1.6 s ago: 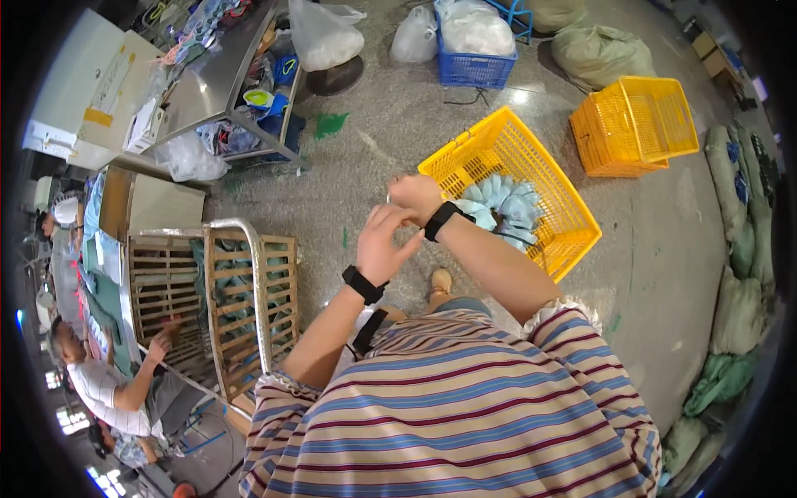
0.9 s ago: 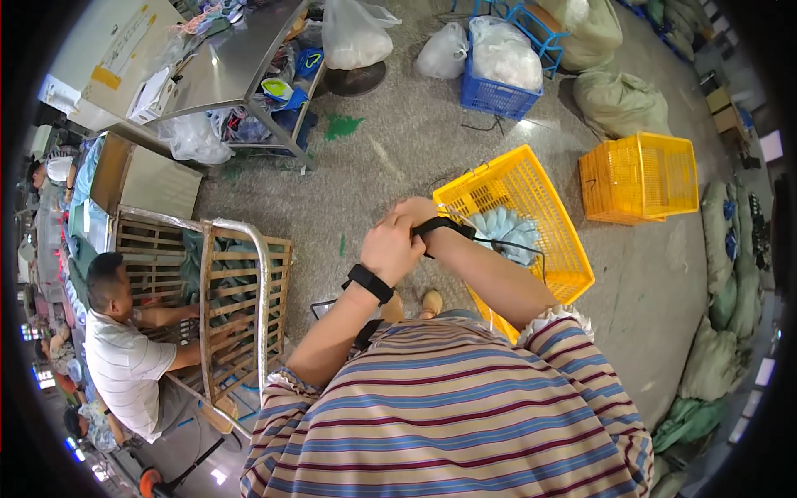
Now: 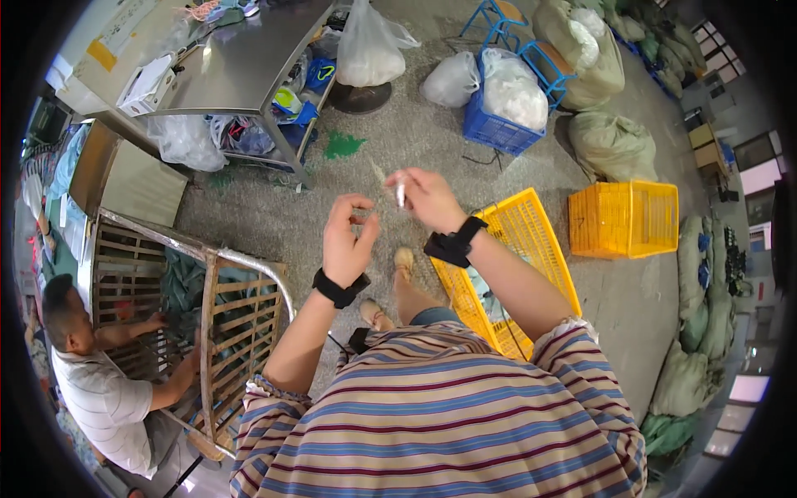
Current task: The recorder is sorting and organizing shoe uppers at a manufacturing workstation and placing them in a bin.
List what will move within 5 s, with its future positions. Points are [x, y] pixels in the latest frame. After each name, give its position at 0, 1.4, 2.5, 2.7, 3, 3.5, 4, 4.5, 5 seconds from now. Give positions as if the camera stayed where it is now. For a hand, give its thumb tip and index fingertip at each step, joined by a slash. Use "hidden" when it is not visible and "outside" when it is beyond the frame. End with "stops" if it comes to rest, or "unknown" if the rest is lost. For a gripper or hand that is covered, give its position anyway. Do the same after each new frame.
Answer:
white tie string: [400, 194] [400, 103] [386, 28] [387, 32] [379, 23] [381, 65] [404, 92] [416, 80] [435, 103]
left hand: [376, 219]/[371, 207] [364, 76]/[372, 81] [393, 34]/[385, 31] [398, 43]/[389, 35] [396, 31]/[381, 27] [362, 62]/[355, 49] [383, 91]/[381, 102] [405, 76]/[414, 75] [430, 101]/[436, 96]
right hand: [399, 178]/[393, 187] [436, 128]/[433, 132] [426, 48]/[417, 36] [408, 38]/[391, 31] [395, 53]/[380, 47] [408, 78]/[407, 84] [437, 104]/[429, 102] [433, 89]/[436, 97] [433, 110]/[431, 110]

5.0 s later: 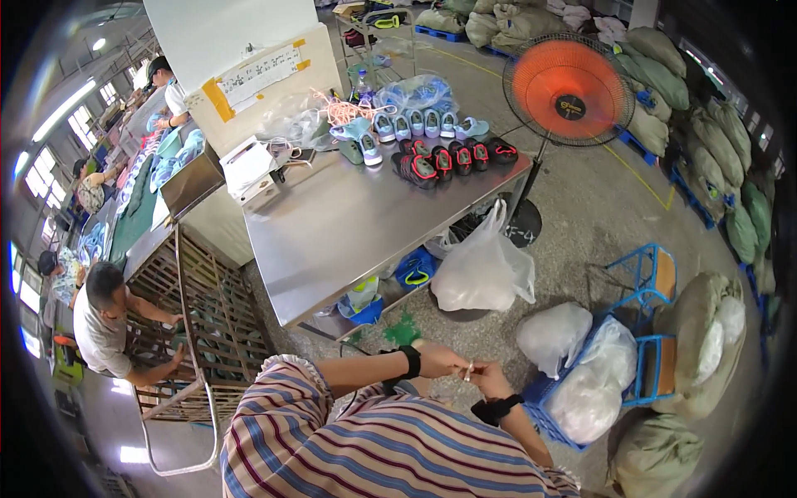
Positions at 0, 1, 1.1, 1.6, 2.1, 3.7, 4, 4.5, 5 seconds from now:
white tie string: [468, 371] [491, 270] [491, 272] [511, 276] hidden hidden hidden hidden hidden
bundle of light blue shoe uppers: [442, 470] [442, 470] [442, 470] [442, 470] [442, 470] outside outside outside [252, 271]
left hand: [460, 372]/[473, 367] [462, 305]/[470, 289] [457, 320]/[462, 305] [415, 431]/[411, 427] [521, 409]/[518, 406] [474, 493]/[472, 492] outside outside [164, 394]/[162, 380]
right hand: [464, 374]/[463, 372] [508, 280]/[508, 280] [502, 279]/[501, 279] [520, 298]/[517, 291] [521, 283]/[519, 283] [501, 300]/[502, 295] [457, 365]/[455, 364] [435, 461]/[413, 460] [305, 325]/[285, 291]

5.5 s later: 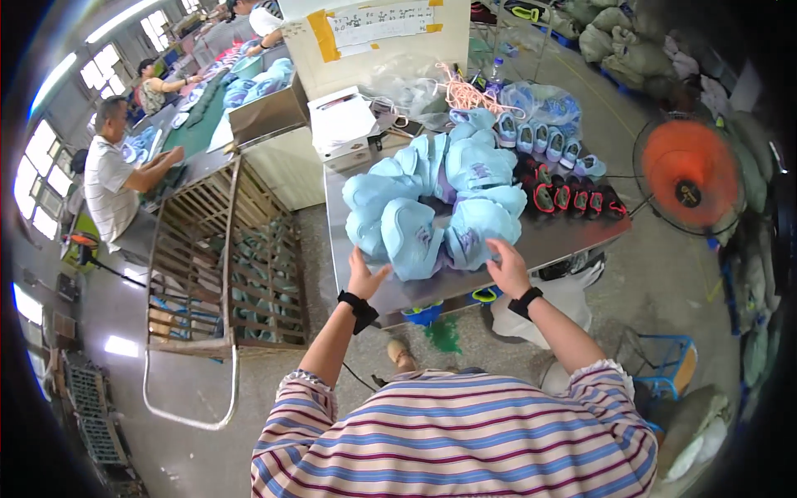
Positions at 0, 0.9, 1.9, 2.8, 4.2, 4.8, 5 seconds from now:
bundle of light blue shoe uppers: [435, 203] [437, 231] [438, 212] [425, 220] [424, 209] [424, 211] [431, 206]
white tie string: hidden hidden hidden hidden [448, 194] [472, 148] [463, 152]
left hand: [388, 267]/[359, 243] [352, 292]/[357, 266] [435, 212]/[435, 196] [429, 220]/[426, 218] [456, 206]/[454, 208] [405, 167]/[407, 167] [408, 152]/[414, 151]
right hand: [489, 261]/[488, 245] [484, 310]/[458, 278] [481, 218]/[474, 204] [461, 216]/[459, 211] [451, 163]/[455, 168] [487, 156]/[492, 162] [484, 151]/[484, 158]

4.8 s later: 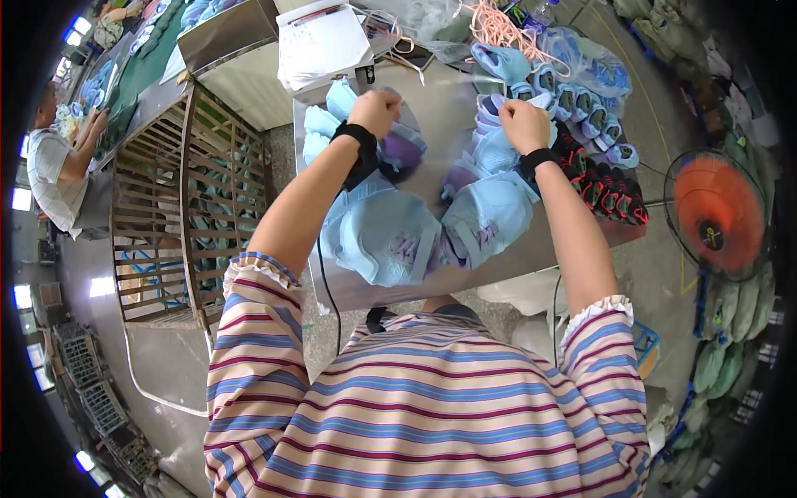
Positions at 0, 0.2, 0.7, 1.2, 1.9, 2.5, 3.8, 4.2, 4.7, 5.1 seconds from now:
bundle of light blue shoe uppers: [421, 199] [429, 202] [421, 198] [430, 192] [430, 191] [496, 158] [478, 168] [553, 119] [220, 189] [220, 174]
white tie string: [479, 80] [469, 82] [446, 87] [422, 93] [479, 165] [449, 82] [449, 82] hidden hidden hidden
left hand: [398, 106]/[400, 105] [404, 91]/[411, 87] [370, 94]/[377, 91] [393, 133]/[399, 114] [390, 114]/[396, 113] [438, 232]/[447, 218] [476, 143]/[461, 119] [505, 126]/[501, 83] [229, 283]/[229, 215] [204, 227]/[212, 168]
right hand: [504, 108]/[508, 116] [503, 104]/[501, 111] [478, 126]/[460, 116] [408, 101]/[405, 115] [482, 193]/[459, 190] [476, 261]/[468, 222] [477, 239]/[497, 195] [529, 233]/[596, 186] [393, 265]/[322, 164] [312, 238]/[262, 109]

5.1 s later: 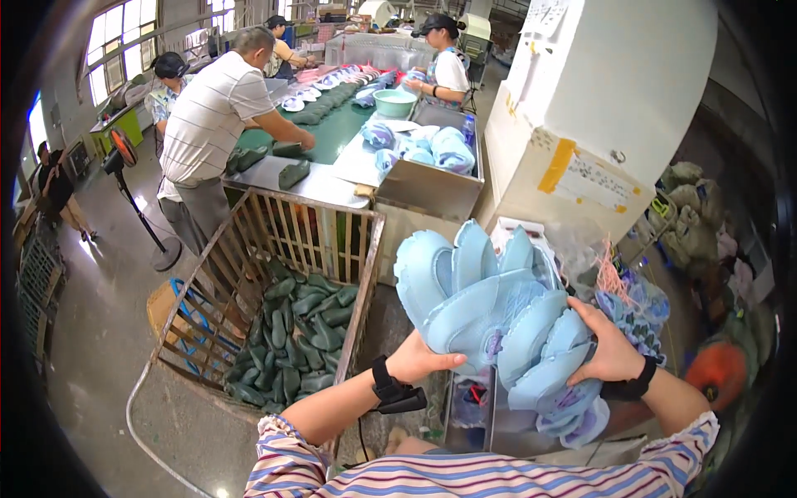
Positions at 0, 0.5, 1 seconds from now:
bundle of light blue shoe uppers: [501, 324] [494, 187] [431, 102]
left hand: [465, 358]/[468, 312] [467, 198]/[462, 179] [409, 93]/[407, 89]
right hand: [570, 383]/[572, 299] [547, 257]/[550, 190] [455, 142]/[478, 105]

